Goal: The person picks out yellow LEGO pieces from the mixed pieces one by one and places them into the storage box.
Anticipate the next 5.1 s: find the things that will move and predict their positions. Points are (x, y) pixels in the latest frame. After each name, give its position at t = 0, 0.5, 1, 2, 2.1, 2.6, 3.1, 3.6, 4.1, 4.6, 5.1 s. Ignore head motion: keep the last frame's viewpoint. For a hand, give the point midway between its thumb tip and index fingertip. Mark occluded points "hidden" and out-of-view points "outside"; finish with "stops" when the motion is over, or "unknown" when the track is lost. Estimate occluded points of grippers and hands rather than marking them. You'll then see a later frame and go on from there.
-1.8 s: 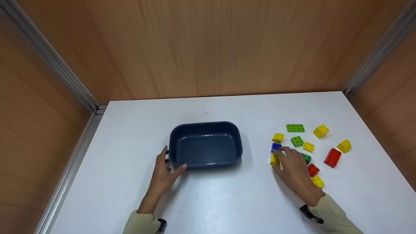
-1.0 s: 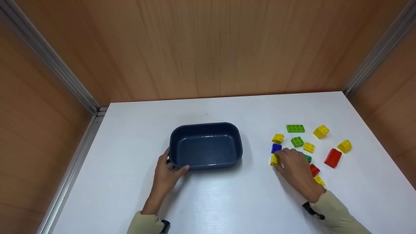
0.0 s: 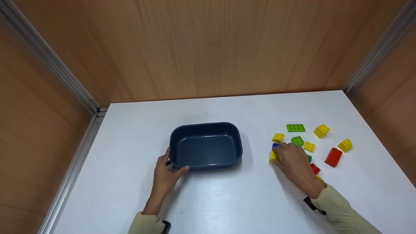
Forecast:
small yellow LEGO brick: (273, 156) (270, 151) (262, 147) (240, 142) (237, 142) (226, 143) (214, 145) (205, 146) (196, 148) (194, 149) (193, 143)
right hand: (271, 157) (267, 153) (258, 147) (236, 143) (234, 143) (223, 144) (211, 144) (202, 146) (193, 146) (190, 147) (188, 142)

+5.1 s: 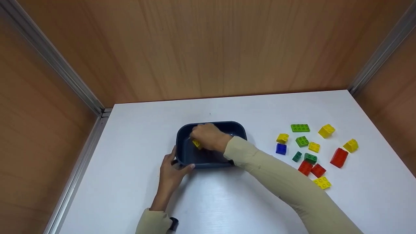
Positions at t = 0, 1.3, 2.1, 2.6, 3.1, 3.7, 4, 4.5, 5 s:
right hand: (192, 142) (193, 140) (194, 141) (206, 140) (218, 142) (230, 144) (237, 143) (251, 143) (266, 141)

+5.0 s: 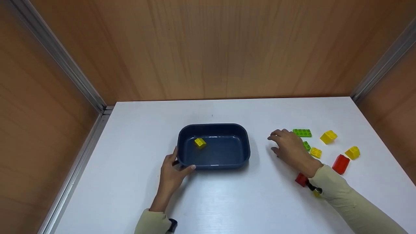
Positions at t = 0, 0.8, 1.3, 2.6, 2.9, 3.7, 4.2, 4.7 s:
curved yellow LEGO brick: (285, 142) (285, 142) (283, 142) (282, 139) (279, 138) (271, 136) (261, 133) (251, 133)
right hand: (267, 145) (282, 142) (283, 142) (280, 140) (277, 139) (269, 136) (259, 133) (249, 132)

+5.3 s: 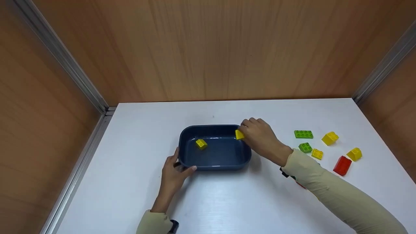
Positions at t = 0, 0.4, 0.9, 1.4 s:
curved yellow LEGO brick: (240, 135) (233, 136) (226, 137) (221, 138)
right hand: (238, 133) (231, 135) (224, 136) (218, 136)

